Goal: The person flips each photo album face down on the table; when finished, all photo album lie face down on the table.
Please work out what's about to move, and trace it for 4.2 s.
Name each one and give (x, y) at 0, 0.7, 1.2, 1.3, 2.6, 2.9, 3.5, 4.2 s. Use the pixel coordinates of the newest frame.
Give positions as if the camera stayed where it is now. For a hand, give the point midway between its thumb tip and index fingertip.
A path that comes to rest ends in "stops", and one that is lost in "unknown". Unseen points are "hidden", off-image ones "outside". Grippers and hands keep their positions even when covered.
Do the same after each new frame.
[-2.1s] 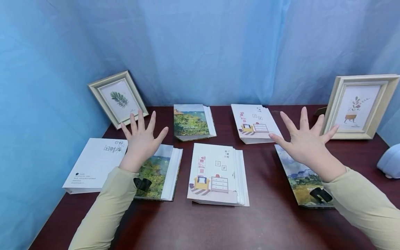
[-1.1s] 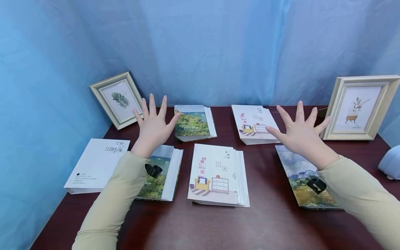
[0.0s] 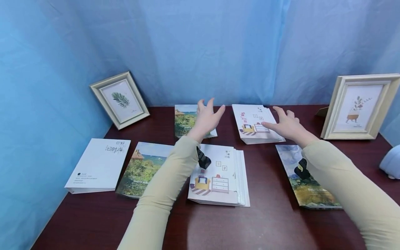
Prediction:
white and pink illustrated photo album: (257, 124) (257, 124) (257, 124) (257, 124) (257, 121) (254, 119) (248, 116) (243, 113)
left hand: (222, 102) (238, 111) (244, 119) (245, 120) (243, 119) (242, 118) (237, 114) (236, 106)
right hand: (271, 115) (266, 120) (265, 125) (265, 125) (257, 126) (255, 123) (247, 116) (243, 105)

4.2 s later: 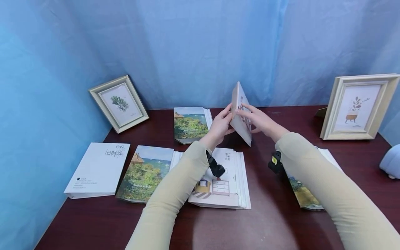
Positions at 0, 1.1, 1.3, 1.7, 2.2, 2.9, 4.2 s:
white and pink illustrated photo album: (242, 115) (252, 112) (254, 113) (258, 114) (263, 119) (263, 122) (262, 126)
left hand: (235, 108) (247, 114) (249, 117) (253, 122) (258, 132) (257, 134) (254, 134)
right hand: (242, 106) (261, 101) (263, 103) (266, 106) (272, 113) (276, 119) (279, 126)

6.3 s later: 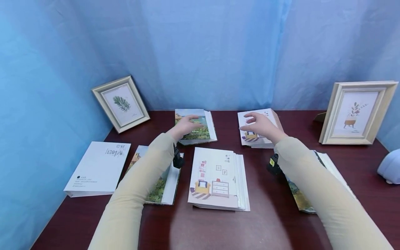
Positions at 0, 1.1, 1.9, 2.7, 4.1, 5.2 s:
green seaside painting photo album: (195, 127) (195, 127) (194, 127) (197, 125) (199, 120) (204, 116)
left hand: (203, 121) (182, 123) (184, 125) (189, 124) (191, 116) (201, 111)
right hand: (245, 122) (216, 129) (210, 132) (208, 131) (211, 130) (212, 112)

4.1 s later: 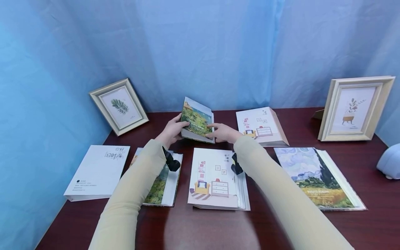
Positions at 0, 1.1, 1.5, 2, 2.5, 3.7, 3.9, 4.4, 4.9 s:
green seaside painting photo album: (198, 121) (202, 116) (208, 115) (210, 119) (209, 122) (203, 125) stops
left hand: (189, 117) (200, 111) (211, 112) (210, 116) (204, 128) (197, 131) stops
right hand: (210, 130) (210, 112) (220, 101) (218, 109) (221, 115) (216, 129) stops

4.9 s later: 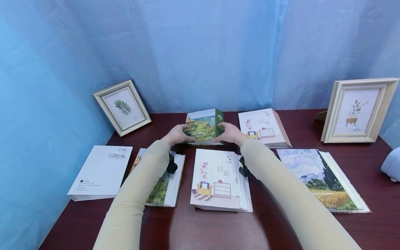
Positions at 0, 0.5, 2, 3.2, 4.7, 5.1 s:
white and pink illustrated photo album: (221, 180) (221, 180) (221, 180) (220, 179) (214, 174) (207, 170)
left hand: (197, 132) (199, 132) (195, 155) (202, 162) (203, 153) (198, 148)
right hand: (219, 132) (222, 132) (237, 158) (234, 174) (225, 167) (219, 164)

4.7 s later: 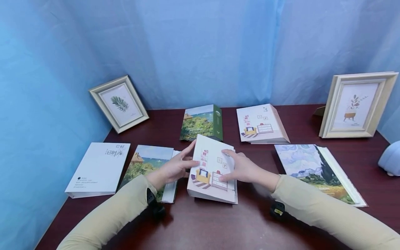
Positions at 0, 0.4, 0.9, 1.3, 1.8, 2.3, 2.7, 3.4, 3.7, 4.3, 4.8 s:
white and pink illustrated photo album: (212, 170) (205, 166) (202, 164) (204, 162) (209, 160) (213, 160) (220, 159) (228, 162) (229, 166) (226, 171) (222, 174)
left hand: (201, 150) (195, 145) (195, 140) (201, 137) (210, 134) (212, 136) (214, 142) (221, 150) (224, 153) (226, 165) (224, 168)
right hand: (223, 164) (217, 161) (213, 158) (212, 153) (216, 141) (222, 137) (232, 135) (236, 138) (240, 143) (242, 157) (242, 164)

